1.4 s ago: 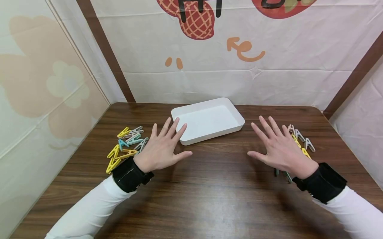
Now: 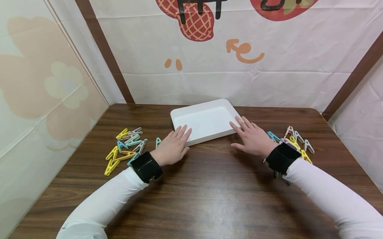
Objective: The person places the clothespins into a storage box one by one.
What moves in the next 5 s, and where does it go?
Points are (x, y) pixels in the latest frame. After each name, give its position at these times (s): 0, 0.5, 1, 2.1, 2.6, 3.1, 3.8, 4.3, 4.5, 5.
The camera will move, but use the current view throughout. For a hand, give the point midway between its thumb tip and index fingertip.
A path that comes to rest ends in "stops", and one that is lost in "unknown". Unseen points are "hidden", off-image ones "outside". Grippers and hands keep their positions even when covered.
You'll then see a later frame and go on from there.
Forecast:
white rectangular storage tray: (206, 122) (206, 122) (209, 123) (221, 132) (224, 139) (224, 141) (226, 144) stops
left hand: (182, 138) (182, 142) (180, 142) (184, 150) (185, 157) (189, 160) (182, 133) (180, 143) stops
right hand: (223, 134) (223, 135) (228, 138) (240, 152) (244, 161) (245, 164) (246, 168) (247, 169) (246, 169) (244, 165)

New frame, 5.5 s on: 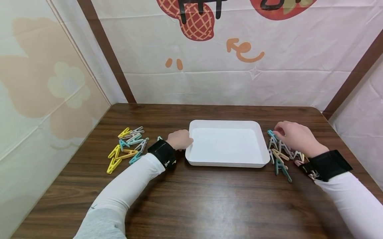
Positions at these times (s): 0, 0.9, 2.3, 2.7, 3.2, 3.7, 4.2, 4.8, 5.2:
light blue clothespin: (272, 135) (271, 133) (265, 123) (252, 120) (240, 131) (243, 133) (244, 130) stops
right hand: (266, 133) (266, 136) (258, 126) (245, 124) (233, 134) (238, 135) (239, 132) (239, 130) (246, 124)

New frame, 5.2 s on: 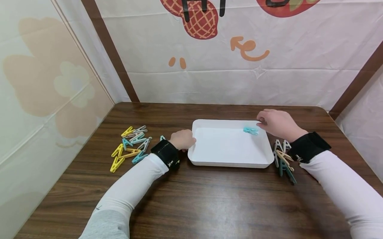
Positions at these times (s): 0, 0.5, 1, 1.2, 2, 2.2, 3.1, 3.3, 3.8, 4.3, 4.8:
gray clothespin: (278, 145) (278, 145) (277, 143) (275, 142) (272, 137) (272, 131) (247, 132) (246, 135) stops
right hand: (250, 124) (268, 140) (270, 150) (269, 150) (266, 142) (267, 136) (243, 134) (242, 138) (244, 140) stops

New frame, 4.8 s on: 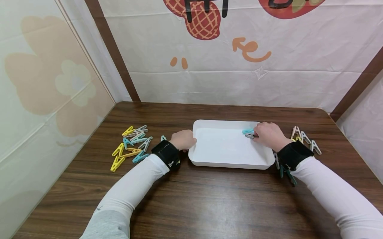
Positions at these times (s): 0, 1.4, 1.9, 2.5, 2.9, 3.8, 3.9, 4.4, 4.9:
gray clothespin: hidden (288, 149) (285, 146) (284, 147) (283, 144) (263, 128) (259, 129) (249, 139) (249, 143)
right hand: (248, 139) (279, 146) (280, 152) (280, 153) (280, 151) (258, 133) (255, 133) (245, 142) (246, 147)

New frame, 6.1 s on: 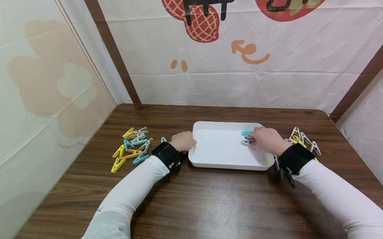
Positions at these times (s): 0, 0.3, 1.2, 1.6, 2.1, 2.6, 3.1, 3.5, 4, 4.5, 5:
purple clothespin: (289, 144) (289, 144) (289, 144) (289, 144) (289, 144) (291, 145) (290, 144) (287, 137) (266, 133) (251, 145) (251, 150)
right hand: (244, 145) (244, 144) (269, 128) (281, 130) (287, 144) (287, 149) (286, 150) (282, 142) (261, 137) (247, 149) (248, 153)

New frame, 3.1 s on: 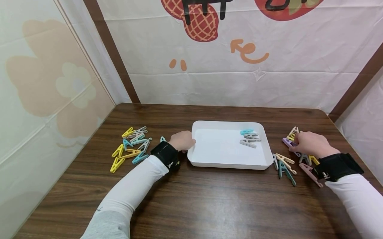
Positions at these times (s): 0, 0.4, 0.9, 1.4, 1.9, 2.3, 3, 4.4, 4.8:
purple clothespin: (288, 143) (286, 136) (265, 133) (250, 145) (250, 149) (251, 148) (251, 148) (254, 150) (254, 150)
right hand: (285, 149) (281, 142) (260, 137) (246, 149) (247, 152) (248, 151) (247, 149) (285, 139) (281, 139)

